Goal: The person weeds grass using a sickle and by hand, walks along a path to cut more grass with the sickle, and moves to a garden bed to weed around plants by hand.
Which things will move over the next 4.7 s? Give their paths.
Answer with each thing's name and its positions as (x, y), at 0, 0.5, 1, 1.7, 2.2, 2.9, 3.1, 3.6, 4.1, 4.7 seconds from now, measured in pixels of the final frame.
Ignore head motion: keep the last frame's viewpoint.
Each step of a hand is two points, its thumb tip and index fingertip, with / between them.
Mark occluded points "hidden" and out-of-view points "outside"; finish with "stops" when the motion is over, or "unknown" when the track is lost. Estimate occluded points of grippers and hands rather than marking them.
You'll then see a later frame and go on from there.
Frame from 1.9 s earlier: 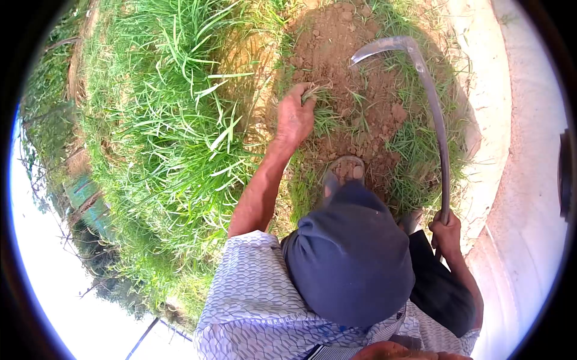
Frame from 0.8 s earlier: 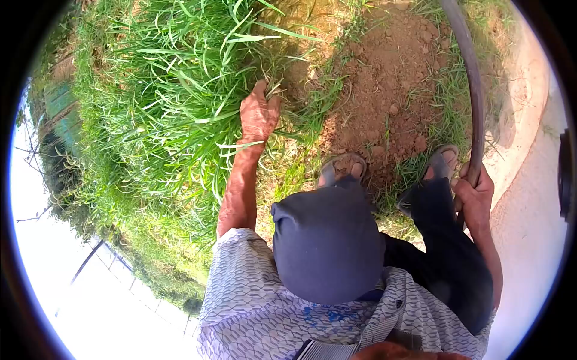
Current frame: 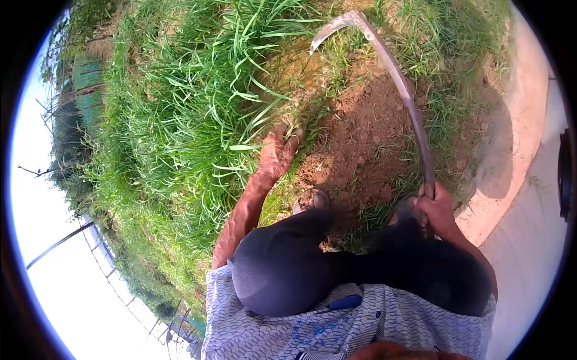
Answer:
long-handled sickle: (406, 94) (502, 122) (495, 102) (478, 93) (469, 99) (485, 92) (469, 106) (428, 174) (460, 94) (424, 167)
left hand: (302, 133)/(294, 134) (410, 215)/(412, 194) (451, 136)/(451, 118) (483, 147)/(474, 138) (477, 126)/(466, 121) (494, 120)/(487, 115) (477, 137)/(469, 131) (450, 206)/(444, 202) (471, 123)/(463, 117) (447, 200)/(440, 196)
right hand: (416, 199)/(422, 195) (477, 182)/(475, 187) (469, 170)/(465, 177) (441, 184)/(444, 182) (441, 196)/(444, 196) (452, 178)/(455, 178) (435, 196)/(432, 195) (407, 264)/(409, 262) (437, 183)/(438, 179) (415, 260)/(414, 260)

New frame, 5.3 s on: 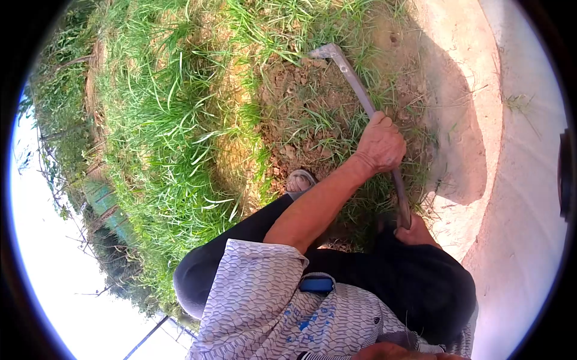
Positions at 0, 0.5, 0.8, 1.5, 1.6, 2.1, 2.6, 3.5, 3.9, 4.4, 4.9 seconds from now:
long-handled sickle: (374, 117) (381, 126) (392, 137) (374, 136) (378, 149) (418, 116) (408, 118) (406, 90) (381, 112) (378, 55) (416, 92)
left hand: (400, 147)/(392, 149) (404, 164)/(399, 163) (418, 175)/(412, 173) (406, 164)/(396, 167) (406, 178)/(396, 180) (324, 86)/(318, 82) (279, 108)/(270, 107) (271, 51)/(264, 45) (289, 95)/(279, 86) (297, 30)/(300, 11) (297, 54)/(291, 43)
right hand: (400, 228)/(400, 222) (404, 247)/(409, 244) (415, 254)/(420, 252) (407, 244)/(409, 242) (413, 256)/(417, 252) (411, 221)/(414, 219) (400, 211)/(402, 212) (402, 191)/(405, 189) (398, 209)/(404, 200) (387, 150)/(397, 147) (416, 207)/(419, 206)

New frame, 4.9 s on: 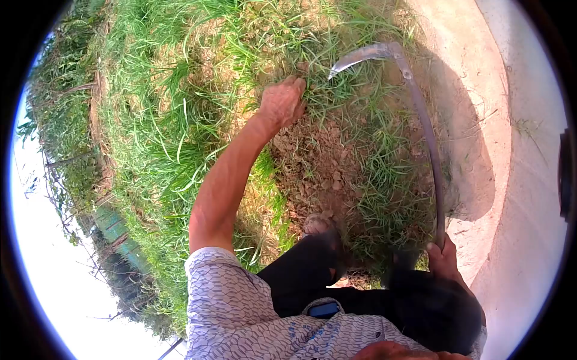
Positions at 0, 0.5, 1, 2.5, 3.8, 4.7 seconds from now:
long-handled sickle: (427, 126) (393, 111) (370, 97) (411, 129) (364, 123) (429, 208)
left hand: (306, 97)/(300, 85) (300, 63)/(296, 44) (289, 103)/(277, 98) (343, 149)/(329, 115) (272, 91)/(265, 90) (321, 224)/(326, 193)
right hand: (430, 242)/(433, 239) (406, 218)/(410, 215) (394, 198)/(399, 198) (418, 233)/(418, 233) (391, 209)/(397, 209) (412, 265)/(419, 265)

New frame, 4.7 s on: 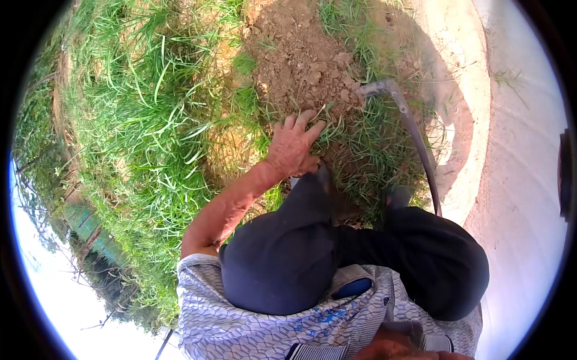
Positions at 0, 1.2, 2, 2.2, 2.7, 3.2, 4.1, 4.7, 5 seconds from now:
long-handled sickle: (420, 144) (413, 62) outside outside outside outside outside outside outside
bunch of grass weeds with roots: hidden (277, 26) (123, 76) hidden hidden hidden hidden hidden hidden
left hand: (315, 161)/(319, 124) (281, 52)/(270, 45) (126, 89)/(136, 75) (70, 192)/(76, 180) (227, 121)/(223, 111) (302, 88)/(299, 81) outside outside outside
right hand: (411, 202)/(416, 202) (413, 175)/(419, 178) (402, 106)/(414, 115) (379, 66)/(389, 76) (381, 5)/(388, 21) (412, 66)/(413, 72) (426, 46)/(424, 51) (391, 18)/(395, 29) (389, 15)/(399, 27)

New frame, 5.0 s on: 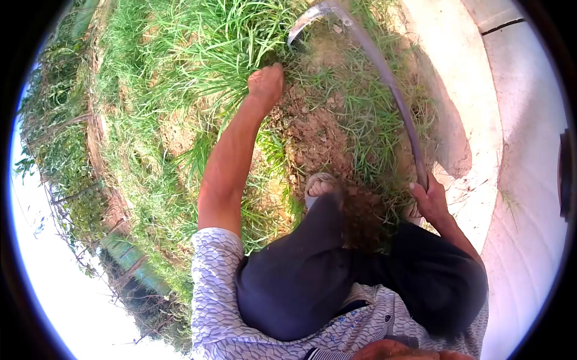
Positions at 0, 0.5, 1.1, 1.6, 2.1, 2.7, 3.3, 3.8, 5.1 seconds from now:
long-handled sickle: (393, 85) (406, 121) (418, 106) (382, 80) (395, 61) (365, 82) (347, 27) (357, 78) (341, 58)
left hand: (276, 76)/(275, 72) (305, 106)/(299, 91) (325, 112)/(313, 112) (390, 90)/(392, 79) (416, 97)/(415, 87) (393, 112)/(390, 102) (375, 46)/(365, 40) (384, 103)/(375, 95) (371, 73)/(362, 69)
right hand: (410, 184)/(418, 182) (419, 216)/(422, 216) (428, 212)/(430, 211) (398, 174)/(405, 168) (420, 170)/(422, 165) (393, 181)/(401, 179) (364, 131)/(372, 132) (378, 192)/(384, 186) (370, 162)/(379, 157)

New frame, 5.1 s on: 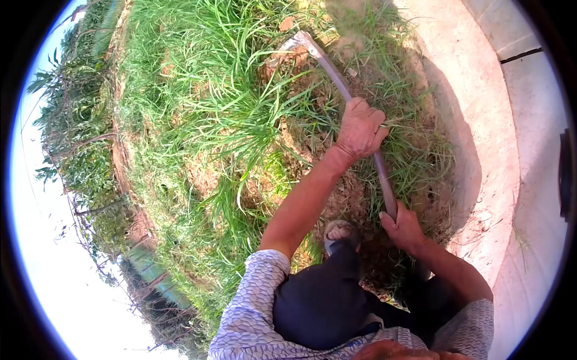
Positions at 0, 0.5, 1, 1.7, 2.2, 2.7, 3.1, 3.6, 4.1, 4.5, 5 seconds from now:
long-handled sickle: (356, 110) (393, 179) (451, 132) (449, 138) (449, 145) (454, 146) (417, 155) (354, 126) (297, 69) (308, 72) (326, 53)
handful of thin weeds: hidden hidden hidden hidden hidden hidden hidden (207, 168) (225, 167) (226, 166) (196, 219)
left hand: (386, 127)/(377, 124) (418, 209)/(417, 198) (331, 129)/(331, 119) (349, 145)/(342, 135) (325, 151)/(315, 133) (315, 149)/(308, 134) (334, 180)/(328, 170) (207, 172)/(204, 168) (226, 184)/(228, 179) (230, 183)/(230, 182) (189, 218)/(185, 217)
right hand: (384, 216)/(394, 207) (422, 275)/(428, 264) (447, 256)/(451, 260) (449, 248)/(451, 254) (450, 237)/(454, 240) (450, 263)/(455, 268) (417, 265)/(425, 270) (381, 261)/(393, 268) (350, 179)/(363, 184) (352, 162)/(363, 171) (380, 144)/(390, 149)

